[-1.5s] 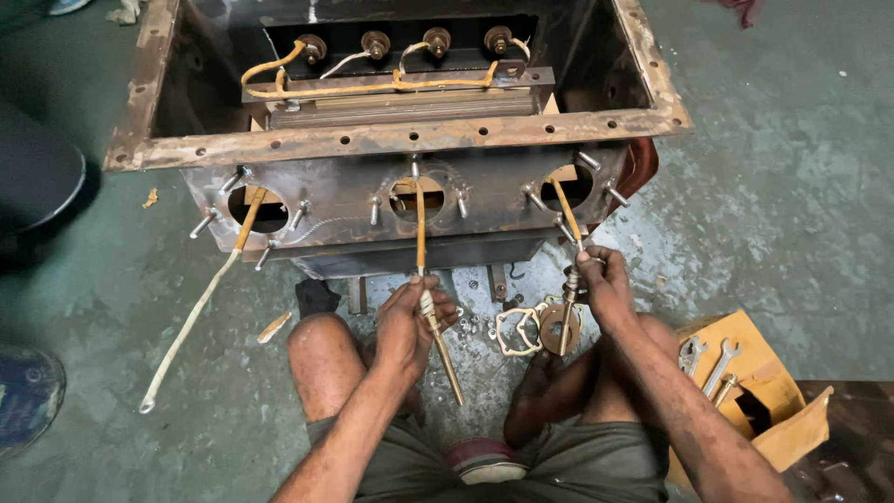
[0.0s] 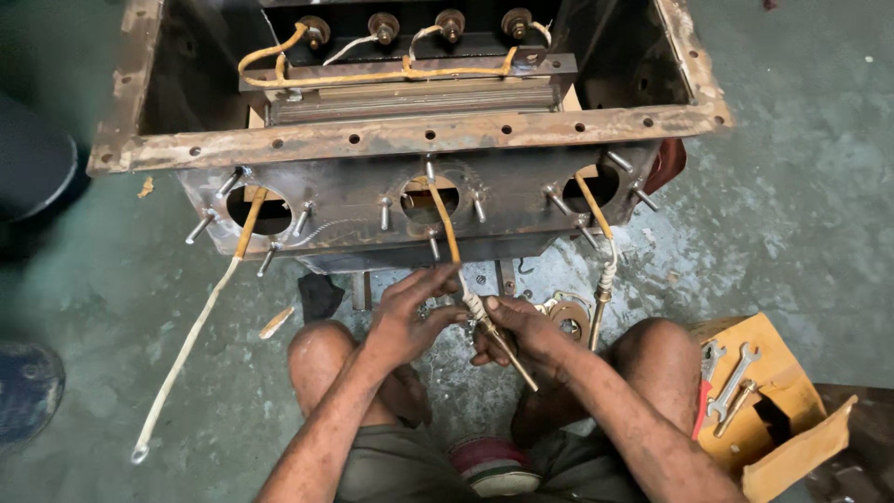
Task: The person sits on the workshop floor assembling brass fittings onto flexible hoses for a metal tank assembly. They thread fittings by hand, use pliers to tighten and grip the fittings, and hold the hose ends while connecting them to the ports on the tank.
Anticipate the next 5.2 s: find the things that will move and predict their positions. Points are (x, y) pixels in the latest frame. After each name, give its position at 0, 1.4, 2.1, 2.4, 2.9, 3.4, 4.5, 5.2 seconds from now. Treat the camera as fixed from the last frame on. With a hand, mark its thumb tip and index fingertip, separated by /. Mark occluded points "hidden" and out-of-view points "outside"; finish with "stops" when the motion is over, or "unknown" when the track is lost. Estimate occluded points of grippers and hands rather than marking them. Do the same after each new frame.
red-handled pliers: (703, 401) (703, 401) (703, 401) (703, 401) (703, 401) (703, 401) (705, 391) (629, 461)
brass threaded stud fitting: (735, 407) (735, 407) (735, 407) (735, 407) (757, 401) hidden (522, 416) (515, 389)
yellow lead with taped brass stud: (464, 284) (463, 259) (446, 272) (431, 262) (445, 283) (457, 290) (459, 282) (459, 282)
left hand: (461, 316)/(455, 272) (458, 273)/(440, 226) (432, 267)/(445, 274) (418, 268)/(439, 287) (445, 284)/(450, 287) (432, 313)/(423, 295) (553, 441)/(553, 423) (540, 402)/(539, 368)
right hand: (492, 298)/(467, 318) (486, 284)/(476, 274) (438, 320)/(468, 306) (472, 378)/(489, 331) (772, 390)/(803, 374) (783, 381)/(807, 360) (700, 397)/(740, 395) (613, 489)/(627, 462)

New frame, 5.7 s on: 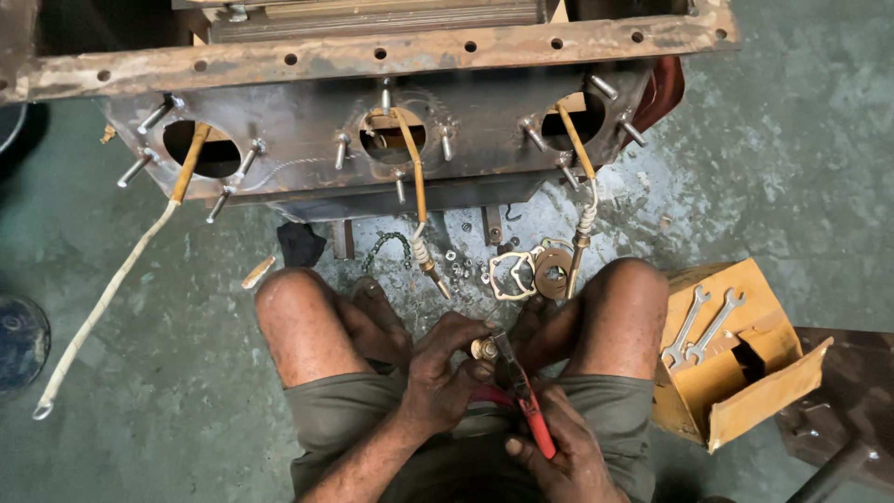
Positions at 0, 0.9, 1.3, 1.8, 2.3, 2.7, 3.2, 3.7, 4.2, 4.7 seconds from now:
red-handled pliers: (525, 395) (544, 390) (524, 398) (514, 411) (553, 372) (543, 360) (551, 358) (528, 378) (545, 364) (541, 377)
brass threaded stud fitting: (482, 351) (473, 340) (480, 347) (471, 348) (475, 345) (471, 343) (459, 337) (446, 339) (487, 345) (490, 361)
left hand: (494, 367)/(489, 327) (481, 359)/(477, 317) (487, 365)/(483, 322) (469, 362)/(473, 322) (465, 357)/(476, 319) (449, 340)/(487, 321) (466, 355)/(493, 320) (480, 337)/(483, 325) (497, 359)/(498, 310) (489, 364)/(488, 342)
right hand: (508, 444)/(515, 395) (532, 440)/(538, 419) (519, 455)/(520, 420) (548, 472)/(542, 472) (553, 417)/(559, 396) (543, 411)/(549, 384) (549, 402)/(559, 375) (523, 433)/(525, 400) (550, 415)/(557, 387) (565, 409)/(557, 387)

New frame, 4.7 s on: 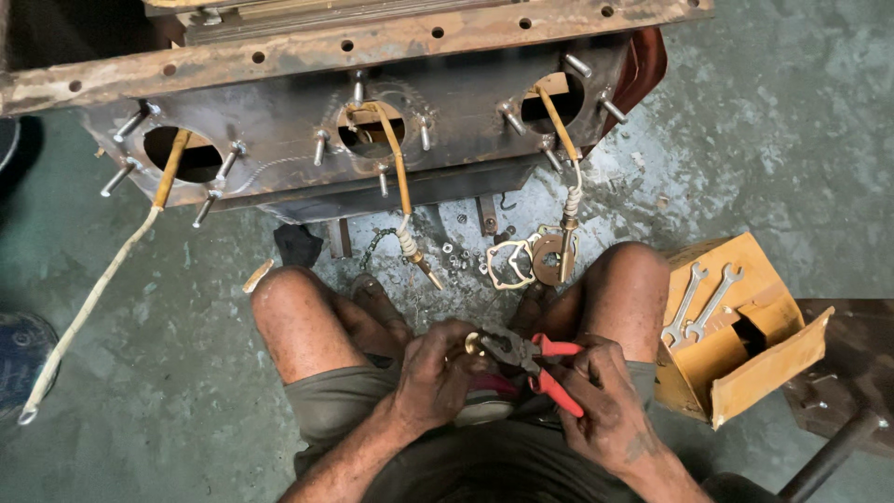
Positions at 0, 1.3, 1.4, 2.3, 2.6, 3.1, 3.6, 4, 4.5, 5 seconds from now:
red-handled pliers: (535, 361) (668, 180) (726, 24) (676, 29) stops
brass threaded stud fitting: (474, 345) (462, 311) (476, 312) (495, 340) (517, 354) (520, 357) (516, 350) stops
left hand: (479, 349)/(476, 328) (460, 321)/(462, 320) (473, 328)/(471, 324) (496, 358)/(485, 336) (510, 377)/(506, 341) (514, 359)/(520, 363) (510, 363)/(513, 343) (509, 364)/(511, 341) (509, 360)/(521, 358) (510, 370)/(513, 342)
right hand: (560, 391)/(550, 368) (648, 237)/(663, 182) (683, 109)/(765, 12) (525, 343)/(516, 324) (551, 352)/(537, 336) (555, 350)/(545, 335) (544, 347)/(536, 336) stops

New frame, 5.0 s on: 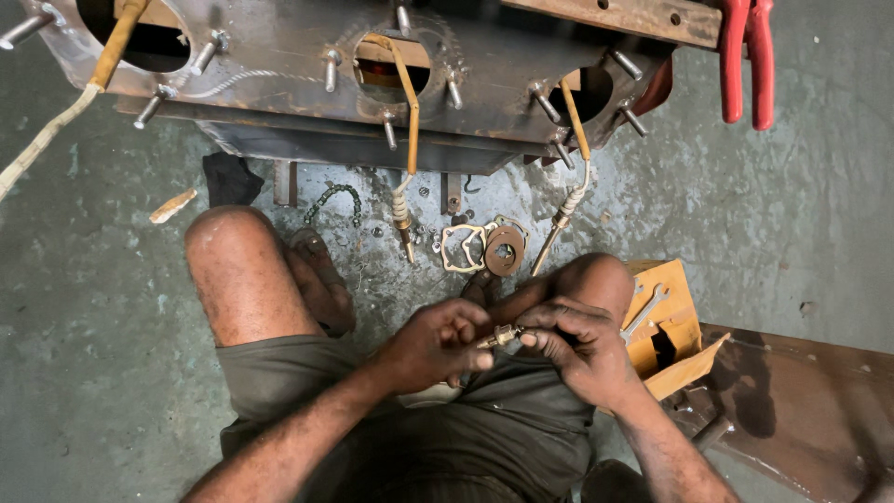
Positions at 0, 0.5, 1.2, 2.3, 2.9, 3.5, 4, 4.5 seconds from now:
brass threaded stud fitting: (497, 337) (466, 350) (504, 358) (464, 323) (472, 347) (469, 358) (465, 334) (468, 347)
small steel bolt with washer: (518, 333) (520, 347) hidden (487, 341) (482, 347) (478, 353) (481, 346) (474, 359)
left hand: (485, 357)/(487, 330) (494, 367)/(488, 337) (507, 364)/(506, 334) (485, 351)/(483, 333) (479, 352)/(478, 341) (489, 355)/(483, 341) (483, 354)/(478, 336) (477, 361)/(475, 339)
right hand: (527, 338)/(522, 325) (544, 343)/(528, 331) (511, 344)/(501, 347) (497, 352)/(497, 334) (495, 355)/(488, 341) (489, 359)/(487, 344) (488, 357)/(492, 352) (483, 362)/(480, 350)

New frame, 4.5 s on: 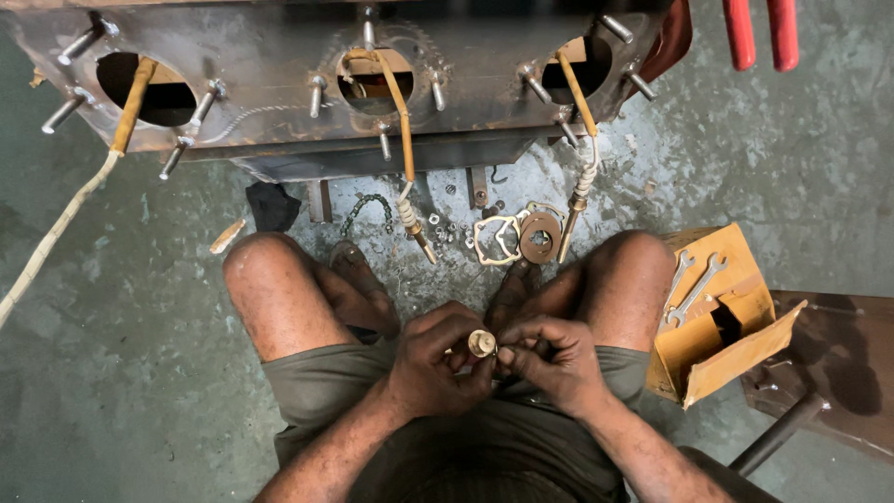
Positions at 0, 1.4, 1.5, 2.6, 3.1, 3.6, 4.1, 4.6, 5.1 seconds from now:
brass threaded stud fitting: (481, 344) (440, 370) (451, 363) (361, 415) (194, 381) (82, 321) (243, 317) (210, 310) (212, 332)
long white and yellow lead with ring end: (70, 210) (70, 210) (70, 210) (70, 210) (70, 210) (129, 206) (243, 203) (217, 199) (223, 208)
small steel bolt with washer: (497, 354) hidden hidden hidden (389, 330) (278, 344) (363, 327) (350, 310) (353, 321)
left hand: (493, 356)/(485, 335) (476, 368)/(476, 358) (481, 370)/(477, 356) (348, 432)/(364, 412) (212, 377)/(211, 369) (160, 319)/(152, 302) (286, 308)/(285, 273) (282, 289)/(261, 252) (279, 305)/(262, 267)
right hand: (507, 356)/(503, 344) (491, 337)/(477, 330) (494, 329)/(482, 324) (384, 296)/(381, 288) (396, 331)/(391, 319) (300, 347)/(296, 331) (370, 350)/(370, 335) (360, 333)/(362, 313) (356, 339)/(362, 319)

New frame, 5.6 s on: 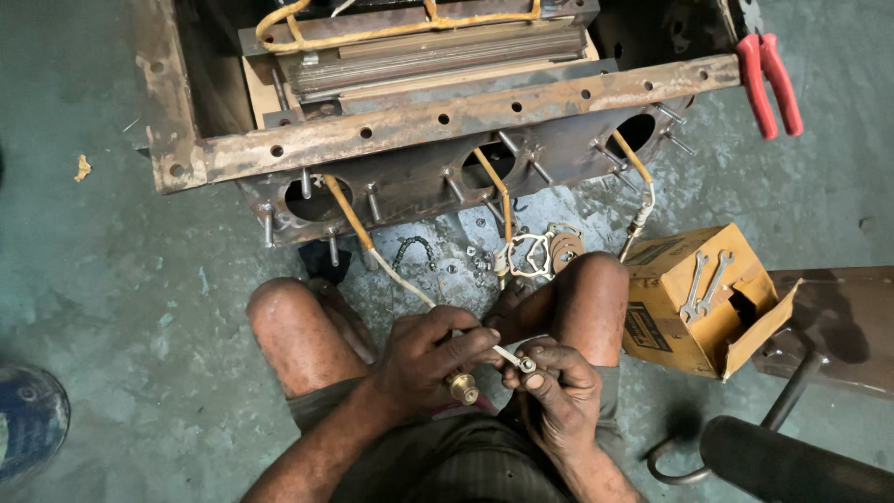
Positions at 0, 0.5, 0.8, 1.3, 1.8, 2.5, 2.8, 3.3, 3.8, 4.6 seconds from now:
red-handled pliers: (763, 70) (763, 70) (763, 70) (763, 70) (662, 236) (556, 412) (546, 409) stops
brass threaded stud fitting: (462, 387) (426, 400) (440, 401) (424, 389) (448, 400) (454, 407) stops
long white and yellow lead with ring end: (409, 288) (407, 308) (398, 301) (379, 294) (405, 297) stops
small steel bolt with washer: (527, 365) (499, 408) (494, 403) (477, 396) (495, 410) (486, 425) hidden hidden hidden hidden
left hand: (493, 396)/(495, 331) (459, 401)/(478, 409) (476, 402)/(486, 405) (467, 391)/(469, 396) (478, 405)/(481, 395) (474, 418)/(481, 409) (471, 418)/(478, 410) (470, 422)/(476, 414) stops
right hand: (531, 381)/(533, 356) (507, 418)/(508, 402) (502, 409)/(508, 399) (688, 210)/(738, 173) (738, 188)/(744, 169) (624, 435)/(612, 416) (622, 426)/(603, 412) (625, 425)/(607, 411) (629, 439)/(602, 414) (634, 438)/(599, 414)

